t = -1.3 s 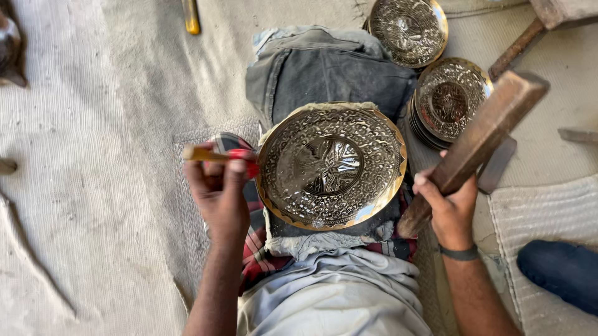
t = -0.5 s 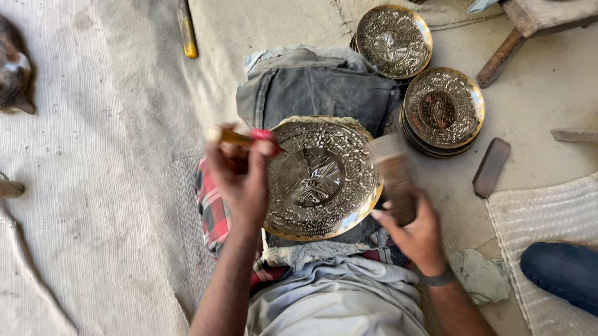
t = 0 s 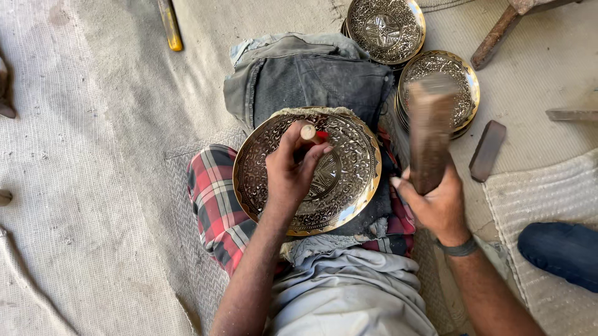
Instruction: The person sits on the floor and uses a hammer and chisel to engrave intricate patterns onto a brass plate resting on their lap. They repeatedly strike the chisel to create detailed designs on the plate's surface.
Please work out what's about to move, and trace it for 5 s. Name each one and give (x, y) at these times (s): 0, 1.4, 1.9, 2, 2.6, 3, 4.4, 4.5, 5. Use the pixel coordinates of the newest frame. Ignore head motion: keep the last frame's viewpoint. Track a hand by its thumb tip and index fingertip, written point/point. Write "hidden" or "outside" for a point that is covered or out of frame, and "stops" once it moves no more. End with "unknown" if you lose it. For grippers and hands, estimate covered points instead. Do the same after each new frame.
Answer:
wooden block mallet: (430, 140) (442, 118) (438, 126) (439, 102) (505, 95) (442, 135) (438, 139) (493, 108) (440, 122)
orange and red chisel: (316, 136) (320, 137) (324, 139) (323, 136) (325, 138) (326, 141) stops
left hand: (327, 147)/(311, 122) (328, 143)/(316, 111) (330, 145)/(319, 115) (331, 144)/(320, 114) (331, 148)/(322, 117) (333, 148)/(325, 113) (335, 154)/(330, 116) stops
right hand: (395, 178)/(414, 160) (462, 138)/(446, 94) (472, 133)/(451, 103) (448, 142)/(457, 90) (451, 144)/(451, 117) (471, 147)/(452, 109) (460, 161)/(454, 118) (445, 157)/(459, 121) (451, 160)/(464, 115)

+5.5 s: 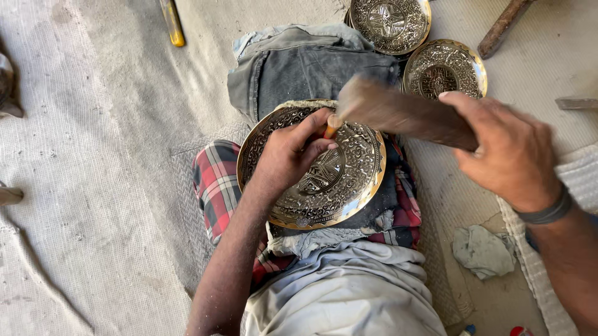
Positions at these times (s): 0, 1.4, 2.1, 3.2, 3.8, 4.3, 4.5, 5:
wooden block mallet: (435, 121) (448, 140) (468, 116) (422, 155) (457, 145) (508, 73) (423, 89) (489, 75)
orange and red chisel: (328, 133) (332, 132) (331, 134) (334, 141) (312, 114) (318, 122) stops
left hand: (335, 148)/(331, 111) (338, 146)/(341, 109) (339, 150)/(346, 113) (337, 154)/(348, 116) (324, 133)/(302, 105) (327, 133)/(311, 101) stops
right hand: (461, 147)/(457, 100) (463, 167)/(463, 119) (441, 158)/(463, 120) (437, 180)/(445, 146) (404, 190)/(428, 158) (434, 128)/(454, 73) (444, 130)/(442, 64) (451, 129)/(466, 83)

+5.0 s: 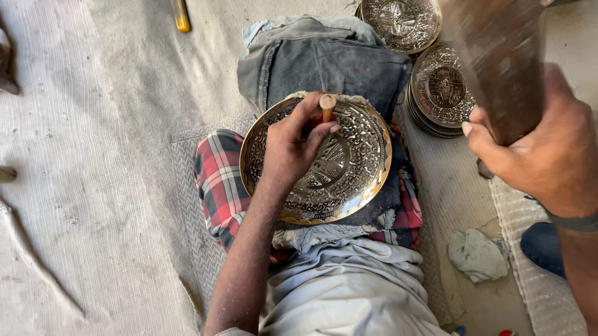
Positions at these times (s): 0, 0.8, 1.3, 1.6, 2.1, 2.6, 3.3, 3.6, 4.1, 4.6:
wooden block mallet: (505, 79) (520, 77) (542, 81) (451, 94) (439, 103) (448, 121) (491, 85) (447, 102) (442, 125) (448, 101)
right hand: (462, 132)/(481, 86) (456, 125)/(476, 91) (467, 130)/(482, 94) (472, 135)/(484, 83) (462, 148)/(465, 83) (479, 153)/(467, 96) (452, 144)/(472, 109) (466, 146)/(480, 95) (470, 156)/(465, 108) (454, 135)/(468, 80)

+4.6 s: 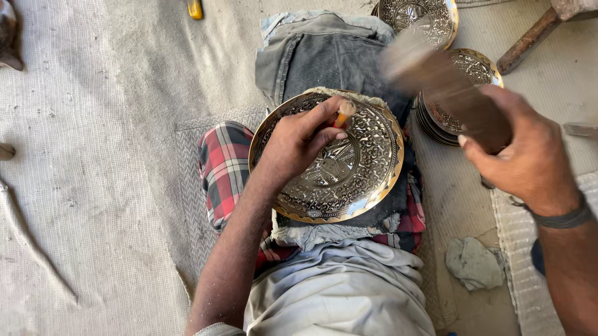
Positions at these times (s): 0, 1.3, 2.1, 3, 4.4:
wooden block mallet: (462, 105) (495, 112) (448, 170) (441, 151) (454, 140)
orange and red chisel: (338, 121) (339, 121) (368, 125) (371, 128) (346, 115)
left hand: (343, 136)/(341, 97) (343, 135)/(347, 97) (367, 140)/(393, 105) (368, 138)/(395, 115) (350, 132)/(354, 92)
right hand: (466, 140)/(486, 86) (452, 161)/(482, 126) (428, 196)/(458, 170) (438, 180)/(459, 148) (445, 178)/(469, 138)

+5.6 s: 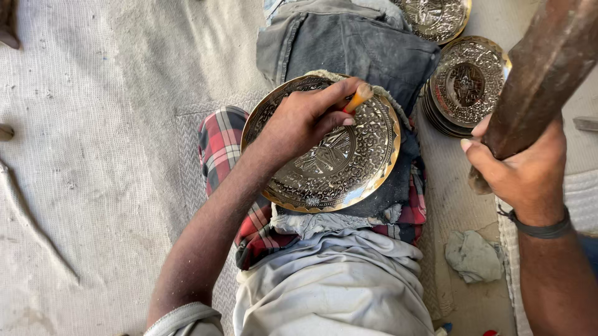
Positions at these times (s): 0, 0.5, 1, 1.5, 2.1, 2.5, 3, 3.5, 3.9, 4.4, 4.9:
wooden block mallet: (528, 98) (444, 122) (445, 113) (489, 93) (446, 120) (429, 129) (419, 113) (419, 124) (422, 66) (418, 60) (421, 82)
orange and red chisel: (349, 107) (344, 114) (343, 111) (341, 112) (338, 118) (264, 49) (270, 94) (292, 109) (298, 105) (306, 100) hidden
large engraved brass plate: (320, 144) (320, 144) (320, 144) (320, 144) (320, 144) (320, 144) (333, 143) (326, 144) stops
left hand: (353, 126)/(359, 84) (348, 129)/(354, 89) (349, 125)/(355, 84) (346, 130)/(353, 88) (345, 131)/(353, 92) (273, 65)/(251, 29) (286, 104)/(248, 78) (311, 115)/(285, 96) (314, 113)/(291, 98) (321, 110)/(297, 92) (320, 113)/(293, 95)
right hand: (464, 137)/(486, 118) (467, 161)/(476, 111) (454, 153)/(470, 103) (449, 149)/(471, 115) (454, 157)/(472, 110) (398, 178)/(420, 142) (393, 163)/(416, 119) (442, 145)/(434, 94) (471, 61)/(416, 26) (455, 93)/(426, 36) (481, 102)/(437, 43)

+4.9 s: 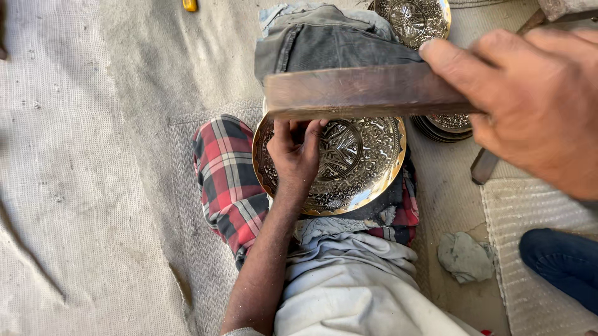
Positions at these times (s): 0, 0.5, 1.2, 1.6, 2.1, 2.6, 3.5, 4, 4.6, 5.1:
wooden block mallet: (420, 89) (431, 93) (465, 54) (515, 63) (442, 83) (439, 90) (433, 101) (432, 167) (432, 142) (474, 137)
orange and red chisel: hidden hidden (316, 97) (327, 104) (326, 103) (322, 106) (309, 97) (360, 109) (365, 118) (362, 117)
left hand: (319, 117)/(294, 100) (318, 117)/(304, 109) (322, 114)/(304, 86) (329, 117)/(323, 83) (328, 118)/(321, 83) (325, 119)/(320, 82) (319, 108)/(310, 79) (358, 124)/(378, 88) (365, 132)/(390, 100) (361, 131)/(385, 100)
right hand: (475, 107)/(437, 53) (477, 102)/(441, 58) (460, 102)/(473, 37) (462, 102)/(486, 64) (470, 122)/(471, 58) (469, 125)/(463, 66) (454, 138)/(464, 96) (408, 194)/(429, 176) (432, 171)/(452, 142) (429, 166)/(451, 144)

